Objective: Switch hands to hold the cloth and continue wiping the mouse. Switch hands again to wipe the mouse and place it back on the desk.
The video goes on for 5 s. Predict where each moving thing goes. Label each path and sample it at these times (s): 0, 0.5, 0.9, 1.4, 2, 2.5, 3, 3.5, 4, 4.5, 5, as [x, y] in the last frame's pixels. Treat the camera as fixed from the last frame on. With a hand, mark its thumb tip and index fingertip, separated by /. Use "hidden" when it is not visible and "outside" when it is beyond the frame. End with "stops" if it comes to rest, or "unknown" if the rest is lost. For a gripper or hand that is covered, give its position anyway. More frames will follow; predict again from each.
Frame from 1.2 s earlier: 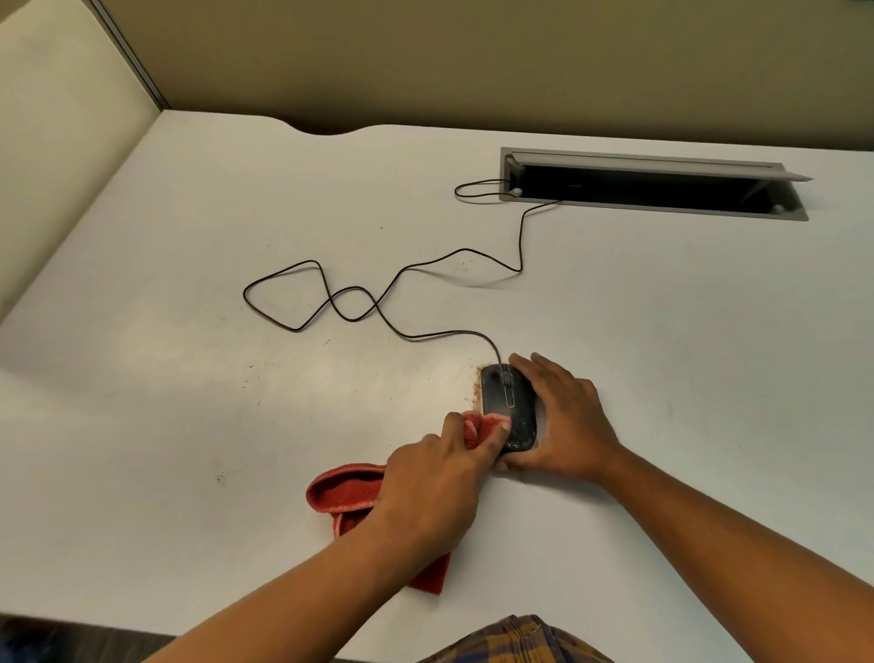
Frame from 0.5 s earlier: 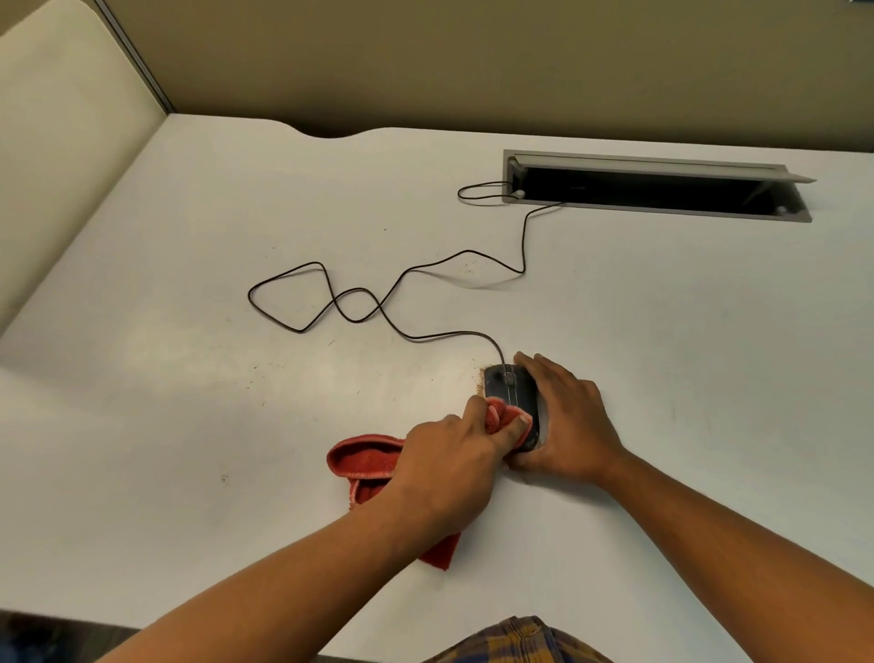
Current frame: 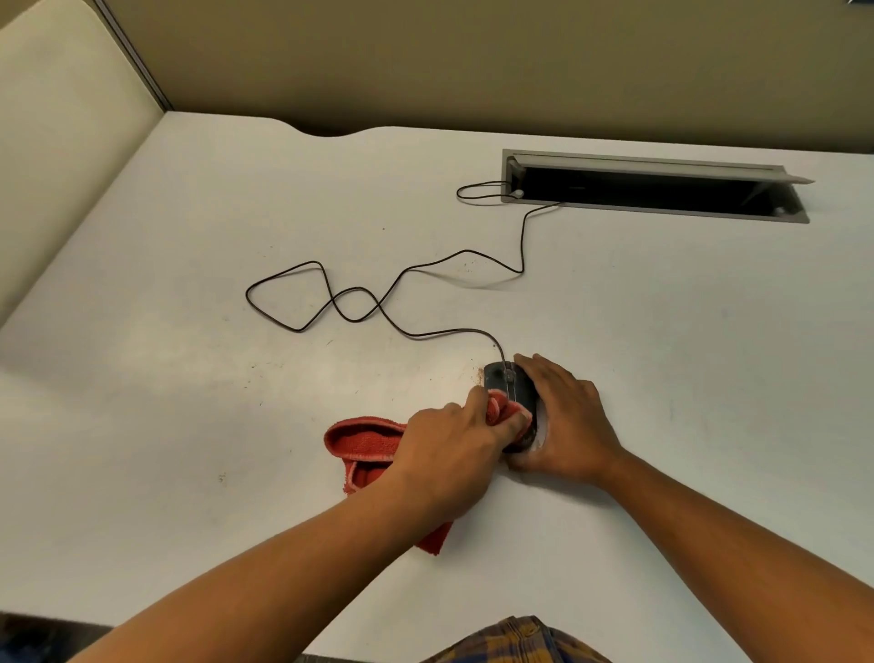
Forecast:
red cloth: [393, 468] [402, 455] [399, 453] [408, 499] [533, 443] [583, 396] [582, 393] [580, 425] [584, 493] [564, 438] [585, 505]
left hand: [492, 438]/[521, 395] [505, 448]/[541, 421] [501, 447]/[530, 430] [487, 443]/[509, 401] [535, 377]/[521, 314] [575, 364]/[535, 308] [526, 458]/[493, 320] [524, 450]/[486, 309] [530, 450]/[488, 318] [525, 445]/[491, 316] [519, 460]/[505, 324]
right hand: [498, 456]/[520, 356] [498, 457]/[522, 354] [497, 458]/[522, 352] [495, 454]/[522, 351] [539, 376]/[529, 343] [566, 377]/[590, 313] [554, 368]/[529, 331] [525, 392]/[483, 366] [541, 461]/[501, 433] [513, 383]/[479, 357] [524, 464]/[496, 430]

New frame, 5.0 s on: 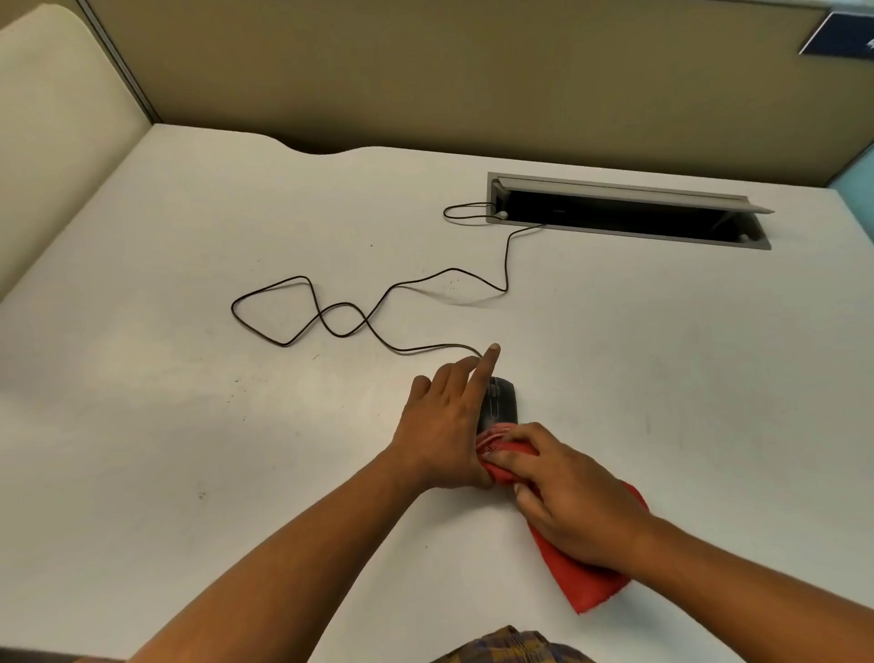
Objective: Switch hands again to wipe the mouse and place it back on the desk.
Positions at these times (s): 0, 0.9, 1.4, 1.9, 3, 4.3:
red cloth: [567, 519] [570, 522] [537, 443] [564, 460] [621, 430] [633, 425]
left hand: [503, 475]/[490, 341] [499, 471]/[493, 340] [526, 397]/[522, 394] [565, 381]/[543, 380] [429, 401]/[406, 372] [436, 395]/[403, 351]
right hand: [508, 478]/[481, 446] [519, 490]/[490, 446] [542, 409]/[545, 359] [558, 436]/[589, 353] [615, 404]/[661, 350] [571, 403]/[599, 354]

